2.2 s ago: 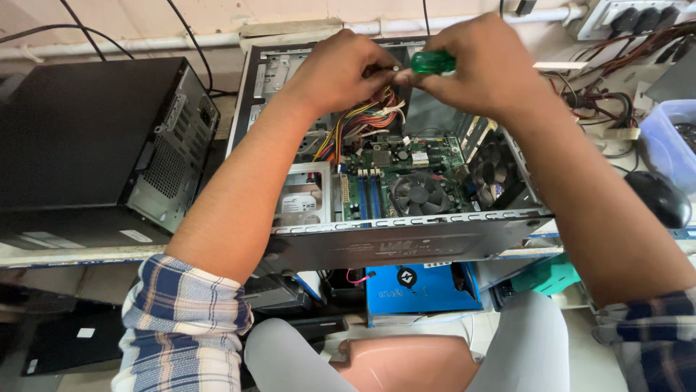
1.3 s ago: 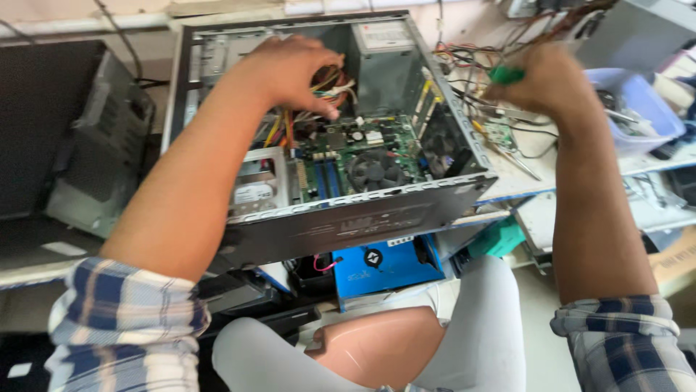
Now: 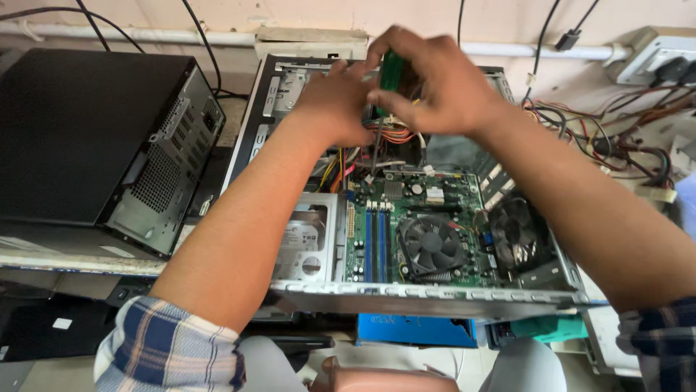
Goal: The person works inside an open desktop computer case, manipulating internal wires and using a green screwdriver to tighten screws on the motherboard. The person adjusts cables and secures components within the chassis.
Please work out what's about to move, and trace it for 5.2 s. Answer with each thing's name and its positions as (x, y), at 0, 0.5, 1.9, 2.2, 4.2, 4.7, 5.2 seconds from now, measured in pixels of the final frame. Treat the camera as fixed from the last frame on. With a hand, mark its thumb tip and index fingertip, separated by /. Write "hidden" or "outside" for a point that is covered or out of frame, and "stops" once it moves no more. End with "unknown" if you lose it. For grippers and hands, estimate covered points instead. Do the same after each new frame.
green-handled screwdriver: (384, 103) (378, 113) (425, 103) (459, 118) (532, 237) (511, 223) (509, 224)
bundle of multicoloured power cables: (381, 133) (362, 148) (378, 138) (385, 141) hidden hidden hidden
left hand: (365, 142)/(375, 85) (359, 146)/(370, 99) (367, 152)/(376, 97) (365, 156)/(377, 105) unknown
right hand: (376, 99)/(377, 64) (370, 124)/(380, 97) (411, 105)/(414, 80) (456, 99)/(462, 83) (513, 247)/(514, 222) (525, 235)/(525, 205) (528, 235)/(517, 201)

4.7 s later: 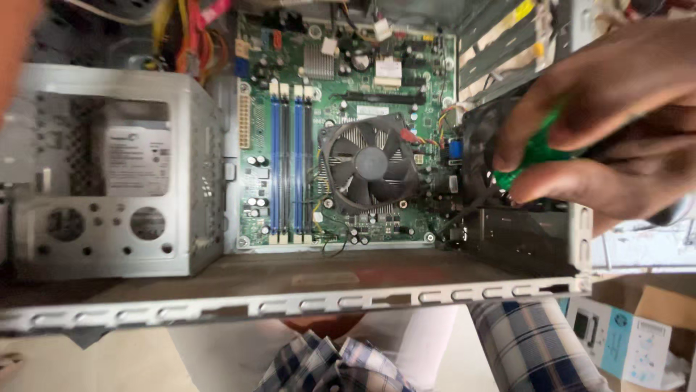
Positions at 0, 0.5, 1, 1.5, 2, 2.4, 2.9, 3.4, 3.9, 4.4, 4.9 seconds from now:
green-handled screwdriver: (517, 169) (517, 176) (513, 177) (518, 179) (501, 180) (541, 306) (681, 378) (589, 309) (629, 308) (595, 328) (633, 351)
bundle of multicoloured power cables: hidden hidden (295, 2) (318, 15) (341, 27) (355, 43) (361, 28) (311, 198) stops
right hand: (533, 194)/(561, 142) (545, 203)/(555, 134) (531, 222)/(537, 179) (533, 231)/(510, 178) (545, 212)/(500, 156) (534, 286)/(559, 241) (685, 321)/outside outside outside outside outside

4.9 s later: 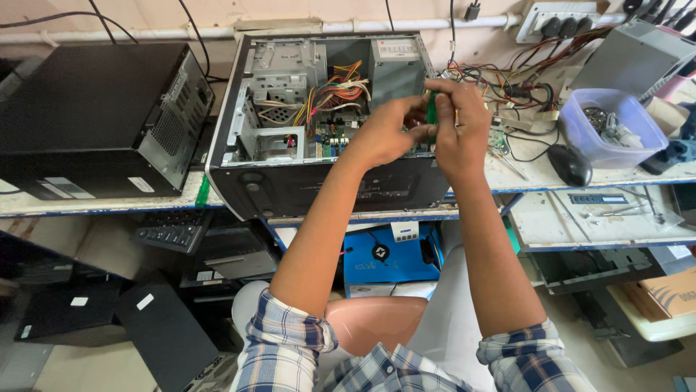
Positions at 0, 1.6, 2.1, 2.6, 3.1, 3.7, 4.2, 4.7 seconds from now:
green-handled screwdriver: (431, 122) (437, 122) (436, 122) (433, 122) (431, 122) (424, 137) (444, 128) (426, 131)
left hand: (435, 133)/(429, 119) (412, 130)/(415, 119) unknown
right hand: (435, 96)/(431, 85) (429, 105)/(437, 110) unknown

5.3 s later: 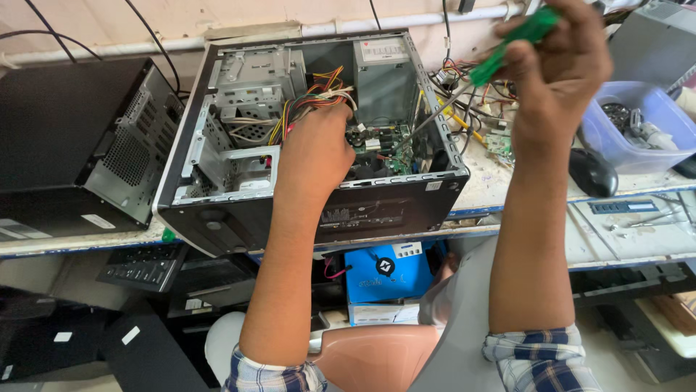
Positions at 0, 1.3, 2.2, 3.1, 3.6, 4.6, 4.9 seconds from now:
green-handled screwdriver: (484, 72) (404, 142) (409, 123) (419, 117) (412, 133) (415, 136) (409, 138)
open desktop computer case: (313, 142) (313, 142) (315, 136) (317, 173) (322, 202) stops
left hand: (338, 139)/(345, 119) (315, 119)/(312, 120) (361, 215)/(332, 186) (342, 186)/(342, 201) (335, 186)/(331, 204) (336, 189)/(334, 207) (347, 189)/(332, 207)
right hand: (507, 50)/(535, 12) (399, 130)/(394, 98) (409, 105)/(412, 79) (426, 113)/(438, 93) (423, 123)/(433, 107) (431, 125)/(435, 110) (420, 130)/(424, 117)

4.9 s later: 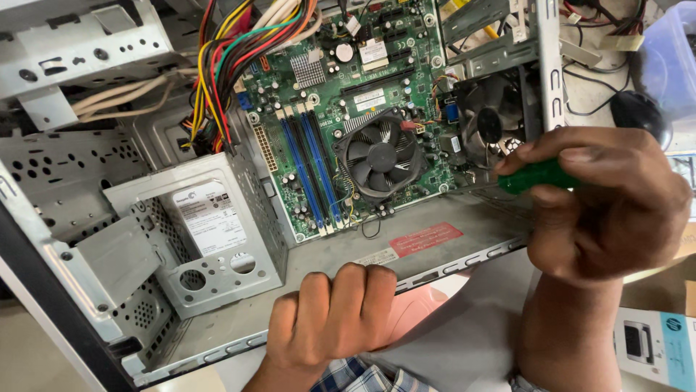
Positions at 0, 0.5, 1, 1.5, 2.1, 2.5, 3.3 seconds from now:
green-handled screwdriver: (520, 181) (521, 176) (512, 176) (512, 175) (511, 176) (516, 178) (504, 187)
left hand: (382, 268)/(352, 296) (352, 263)/(352, 290) (366, 262)/(349, 292) (356, 259)/(351, 291) (341, 260)/(348, 292) (359, 263)/(350, 296) (337, 261)/(346, 293)
right hand: (550, 172)/(579, 153) (566, 168)/(601, 150) (551, 164)/(580, 147) (549, 168)/(584, 144) (544, 165)/(587, 145) (540, 169)/(581, 143) (493, 212)/(556, 167)

